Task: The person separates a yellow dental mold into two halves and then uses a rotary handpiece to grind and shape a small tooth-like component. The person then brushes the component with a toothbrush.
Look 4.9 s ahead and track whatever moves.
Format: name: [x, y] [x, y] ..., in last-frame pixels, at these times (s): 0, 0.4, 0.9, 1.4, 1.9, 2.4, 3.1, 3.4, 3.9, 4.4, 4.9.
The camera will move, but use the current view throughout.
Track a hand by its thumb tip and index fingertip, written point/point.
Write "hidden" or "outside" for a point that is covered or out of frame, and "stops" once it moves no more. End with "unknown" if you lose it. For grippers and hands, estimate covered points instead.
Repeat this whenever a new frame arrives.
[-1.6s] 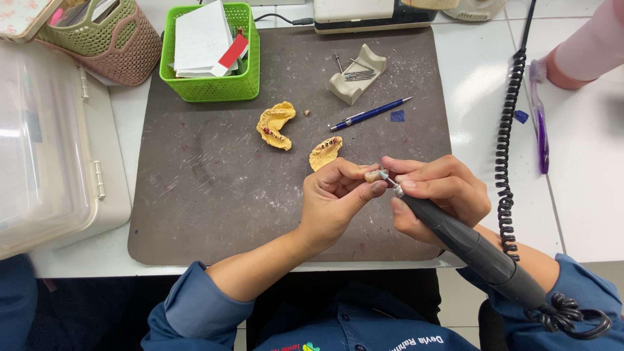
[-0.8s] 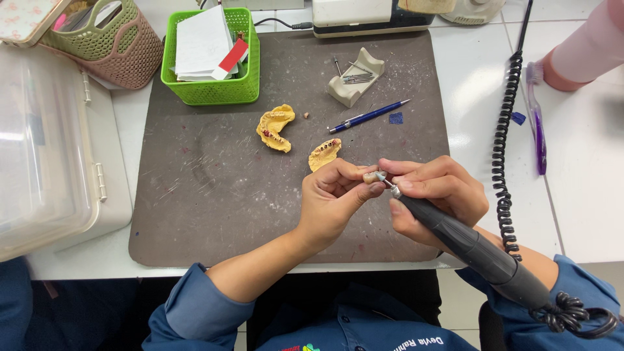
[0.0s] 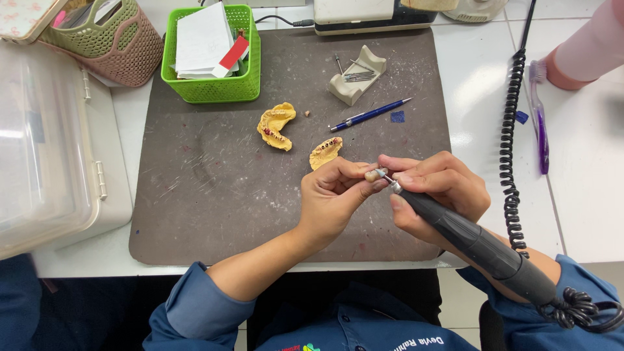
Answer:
black rotary handpiece: [473, 242] [473, 242] [478, 237] [479, 237] [473, 242] [473, 243] [489, 232] [492, 234] [490, 234] [466, 235] [524, 203]
small tooth-like dental bridge: [372, 175] [374, 174] [374, 173] [374, 172] [373, 172] [373, 174] [372, 172] [372, 179] [372, 162] [361, 145] [357, 138]
left hand: [372, 183]/[371, 178] [372, 183]/[372, 177] [373, 183]/[373, 175] [372, 181]/[373, 175] [372, 180]/[372, 174] [372, 182]/[372, 175] [371, 182]/[374, 165] [372, 191]/[367, 173] [369, 175]/[377, 151] [356, 154]/[364, 126] [356, 145]/[360, 122]
right hand: [392, 196]/[406, 180] [392, 194]/[405, 182] [395, 194]/[407, 181] [398, 191]/[408, 176] [391, 194]/[403, 180] [394, 194]/[406, 181] [412, 190]/[420, 176] [407, 195]/[418, 181] [405, 192]/[417, 179] [386, 187]/[397, 175] [438, 157]/[452, 149]

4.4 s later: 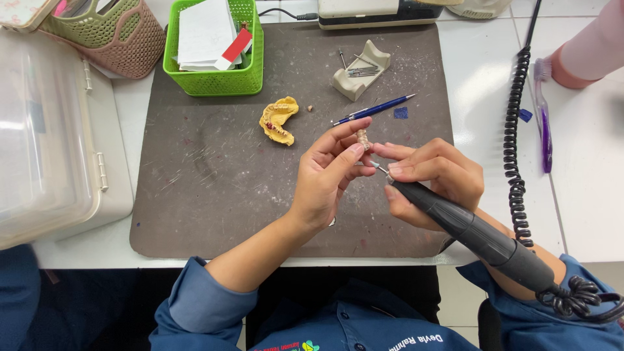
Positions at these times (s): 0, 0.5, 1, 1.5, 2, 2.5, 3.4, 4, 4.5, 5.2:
black rotary handpiece: [468, 230] [527, 199] [479, 155] [497, 157] [495, 166] [487, 175] [483, 179] [483, 182] [482, 183] [489, 173]
small tooth-like dental bridge: [364, 139] [359, 133] [374, 141] [386, 148] [391, 151] stops
left hand: [358, 148]/[366, 120] [358, 139]/[362, 116] [398, 159]/[402, 141] [389, 153]/[390, 127] [394, 163]/[394, 142] [392, 163]/[391, 148] stops
right hand: [388, 181]/[399, 169] [441, 152]/[455, 144] [422, 117]/[425, 105] [426, 135]/[426, 126] [421, 154]/[425, 145] [413, 160]/[421, 149] [406, 164]/[414, 153] [406, 164]/[413, 152] [405, 165]/[413, 153] [410, 160]/[417, 150]

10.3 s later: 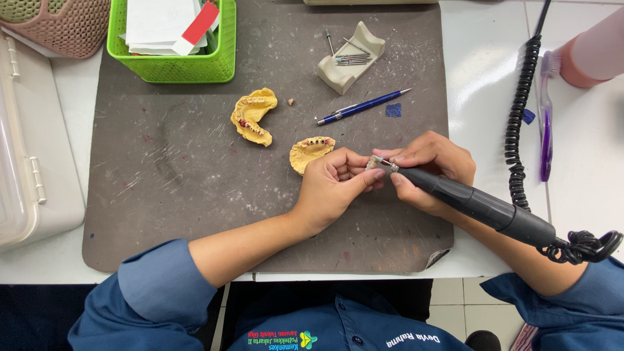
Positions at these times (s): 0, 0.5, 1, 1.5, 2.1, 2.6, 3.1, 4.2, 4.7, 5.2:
left hand: [374, 173]/[374, 167] [374, 173]/[374, 167] [372, 173]/[372, 167] [372, 172]/[371, 168] [372, 172]/[369, 169] [370, 171]/[374, 167] [371, 171]/[373, 168] [369, 166]/[366, 156] [367, 167]/[372, 151] [367, 168]/[372, 155]

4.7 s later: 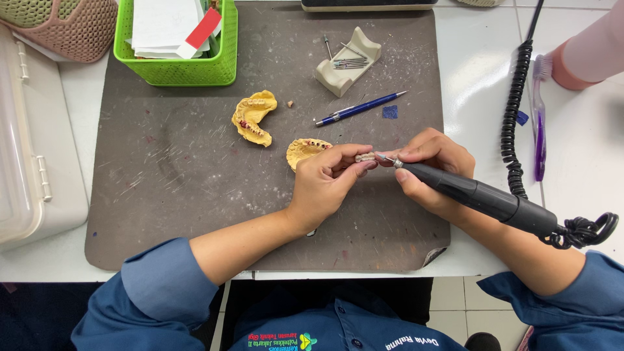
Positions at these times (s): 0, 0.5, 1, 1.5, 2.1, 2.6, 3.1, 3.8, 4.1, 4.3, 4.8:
right hand: [399, 170]/[406, 161] [394, 172]/[401, 165] [390, 171]/[397, 164] [390, 172]/[398, 165] [389, 172]/[396, 165] [389, 173]/[397, 166] [389, 174]/[398, 167] [388, 174]/[395, 167] [388, 174]/[396, 167] [387, 174]/[393, 166] [385, 175]/[391, 165]

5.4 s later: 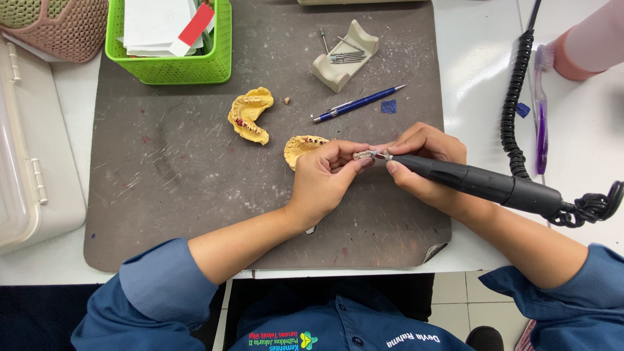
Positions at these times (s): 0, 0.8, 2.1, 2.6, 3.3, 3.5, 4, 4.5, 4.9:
black rotary handpiece: [474, 181] [472, 182] [470, 183] [470, 186] [475, 197] [488, 223] stops
small tooth-like dental bridge: [363, 155] [362, 154] [361, 153] [361, 145] [366, 153] [377, 172] stops
left hand: [362, 162]/[366, 149] [361, 159]/[367, 148] [362, 159]/[368, 147] [356, 150]/[357, 129] [364, 166]/[370, 136] [369, 183]/[382, 151] stops
right hand: [391, 163]/[394, 154] [389, 163]/[393, 155] [392, 162]/[395, 151] [391, 163]/[396, 156] [399, 172]/[406, 161] [410, 197]/[421, 181] [405, 201]/[417, 186] [401, 201]/[411, 186] [400, 199]/[410, 186]

